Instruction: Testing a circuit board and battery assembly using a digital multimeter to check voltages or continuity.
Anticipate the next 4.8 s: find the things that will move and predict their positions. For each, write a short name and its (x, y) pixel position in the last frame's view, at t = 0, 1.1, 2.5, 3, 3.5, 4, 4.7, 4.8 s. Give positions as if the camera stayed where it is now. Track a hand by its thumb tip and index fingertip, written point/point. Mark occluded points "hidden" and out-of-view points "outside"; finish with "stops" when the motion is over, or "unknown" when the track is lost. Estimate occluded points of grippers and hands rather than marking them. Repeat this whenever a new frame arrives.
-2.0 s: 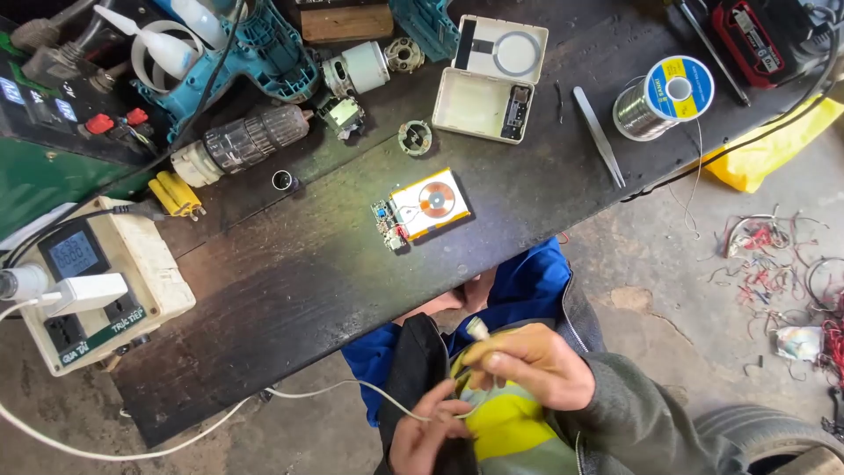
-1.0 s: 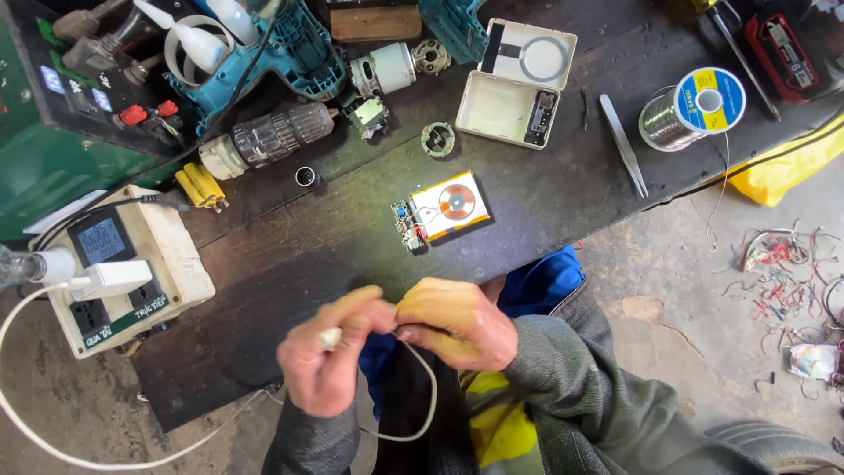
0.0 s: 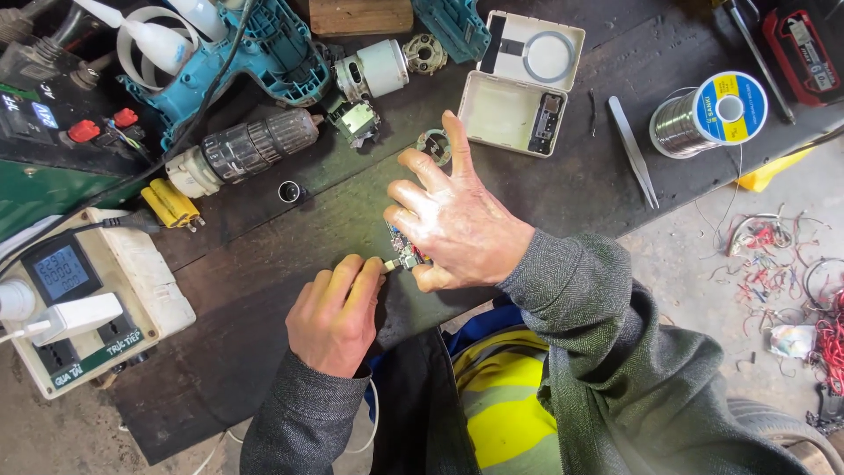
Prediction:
white USB charging cable: (227, 433) (230, 427) (235, 426) outside stops
red digital multimeter: hidden hidden hidden hidden hidden hidden (534, 265) (545, 290)
left hand: (375, 267)/(377, 264) (380, 266)/(380, 262) (391, 272)/(388, 265) (346, 387)/(321, 358) (438, 432)/(443, 412) (508, 242)/(509, 241) (540, 264)/(535, 273) (558, 301)/(540, 288)
right hand: (422, 265)/(413, 215) (411, 261)/(399, 211) (414, 277)/(389, 210) (583, 264)/(600, 230) (728, 265)/(726, 260) (576, 227)/(580, 222) (602, 206)/(605, 212) (593, 203)/(598, 205)

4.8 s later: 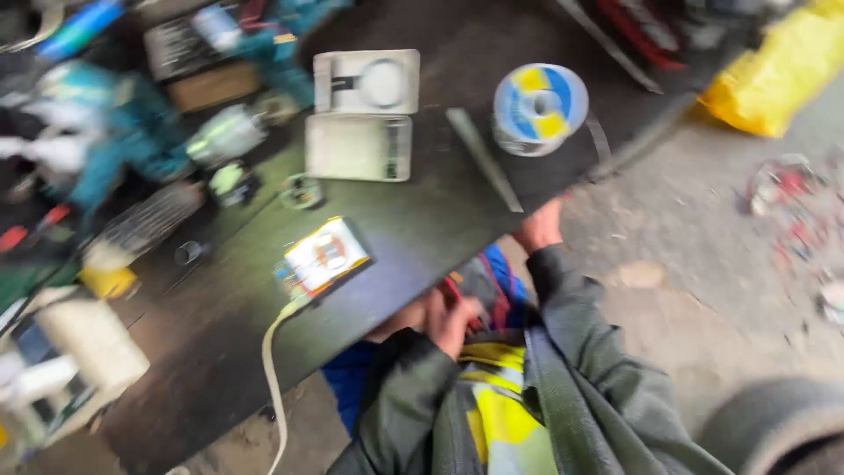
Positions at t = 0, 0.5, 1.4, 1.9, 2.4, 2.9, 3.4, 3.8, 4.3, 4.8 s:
red digital multimeter: (468, 293) (185, 418) (180, 348) (156, 340) stops
red-tipped test probe: hidden hidden hidden (268, 346) (124, 414) (12, 449) (154, 381) (330, 304) (332, 294) (277, 318)
black-lead test probe: hidden hidden hidden outside outside (206, 467) (220, 421) (118, 454) (161, 363) (146, 342)
left hand: (481, 301)/(472, 290) (241, 440)/(211, 397) (191, 381)/(193, 362) outside (181, 431)/(172, 397) (231, 432)/(220, 374) (235, 413)/(223, 373) (158, 403)/(170, 376) (190, 321)/(192, 303) (175, 303)/(181, 287)
right hand: (504, 195)/(507, 196) (501, 231)/(514, 219) unknown

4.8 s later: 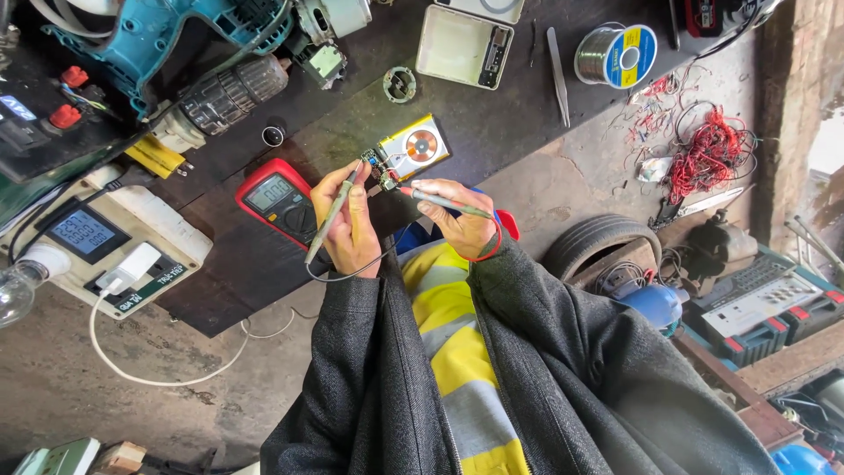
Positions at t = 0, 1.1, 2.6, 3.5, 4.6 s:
black-lead test probe: (332, 215) (344, 206) stops
left hand: (355, 185)/(349, 170) (362, 181)/(356, 165) (370, 176)/(363, 159) stops

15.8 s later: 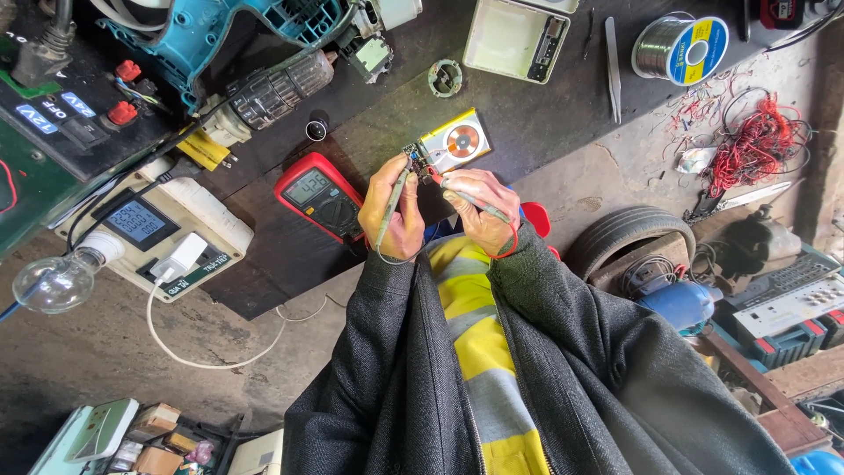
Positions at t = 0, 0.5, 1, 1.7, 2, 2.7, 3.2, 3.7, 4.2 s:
red-tipped test probe: (471, 199) (472, 199) (470, 199) (471, 199) (473, 199) (503, 207) (543, 184) (489, 205) (444, 249)
black-lead test probe: (392, 203) (393, 202) (393, 202) (393, 201) (394, 202) (477, 255) (513, 228) (500, 251) (454, 261)
left hand: (410, 172)/(405, 159) (411, 173)/(406, 160) (410, 173)/(405, 159) (410, 174)/(405, 160) (411, 173)/(407, 160) (481, 257)/(481, 199) (492, 231)/(504, 207) (514, 243)/(492, 185) (453, 258)/(456, 251)
right hand: (444, 192)/(446, 185) (443, 192)/(446, 185) (444, 191)/(446, 185) (444, 192)/(447, 186) (445, 192)/(447, 184) (490, 208)/(476, 196) (545, 181)/(527, 186) (481, 242)/(476, 202) (492, 238)/(480, 213)

